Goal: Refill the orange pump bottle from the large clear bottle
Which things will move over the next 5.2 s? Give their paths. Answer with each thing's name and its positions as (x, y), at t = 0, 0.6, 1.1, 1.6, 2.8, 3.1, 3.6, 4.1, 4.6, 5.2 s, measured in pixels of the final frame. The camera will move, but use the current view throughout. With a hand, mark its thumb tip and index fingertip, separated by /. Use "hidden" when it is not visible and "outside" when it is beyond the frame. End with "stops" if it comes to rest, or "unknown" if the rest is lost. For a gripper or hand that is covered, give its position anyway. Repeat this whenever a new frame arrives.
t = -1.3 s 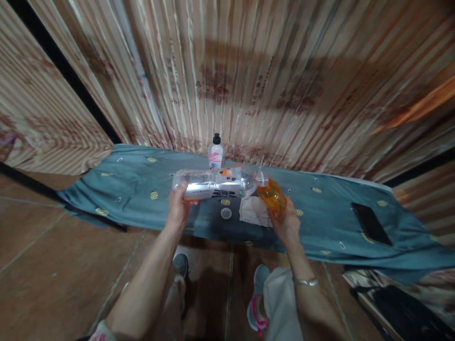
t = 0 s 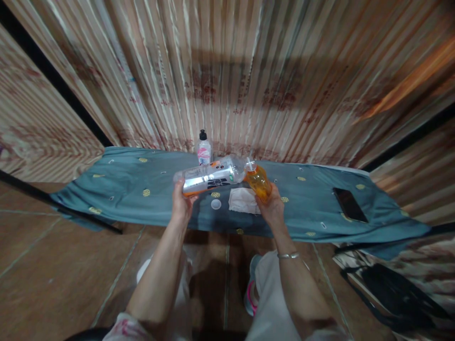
large clear plastic bottle: (211, 176) (205, 176) (198, 177) stops
left hand: (182, 176)/(188, 177) (175, 174)/(182, 175) (167, 175)/(175, 175) stops

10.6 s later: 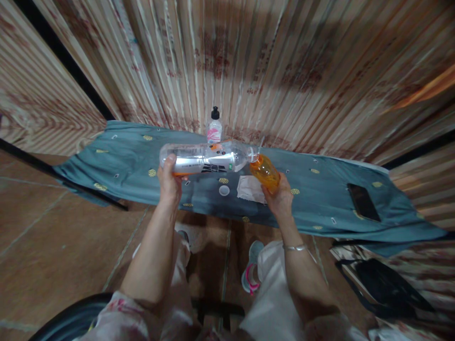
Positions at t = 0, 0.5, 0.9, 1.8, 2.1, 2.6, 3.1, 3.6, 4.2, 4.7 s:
large clear plastic bottle: (205, 158) (205, 158) (205, 158) (207, 158) (210, 158) (216, 160) (220, 161) (219, 163) (214, 159) (209, 158)
left hand: (171, 153)/(178, 155) (171, 153)/(177, 155) (170, 153)/(178, 154) (172, 153)/(180, 155) (176, 153)/(184, 156) (182, 153)/(191, 156) (192, 159)/(195, 160) (194, 160)/(195, 161) (190, 164)/(189, 157) (186, 163)/(183, 156)

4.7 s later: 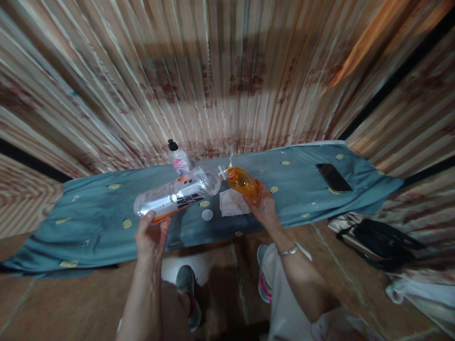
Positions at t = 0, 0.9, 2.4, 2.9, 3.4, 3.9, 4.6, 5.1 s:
large clear plastic bottle: (181, 193) (175, 195) (170, 197) stops
left hand: (155, 210)/(152, 201) (152, 211)/(150, 203) (146, 213)/(140, 199) (144, 212)/(139, 203) stops

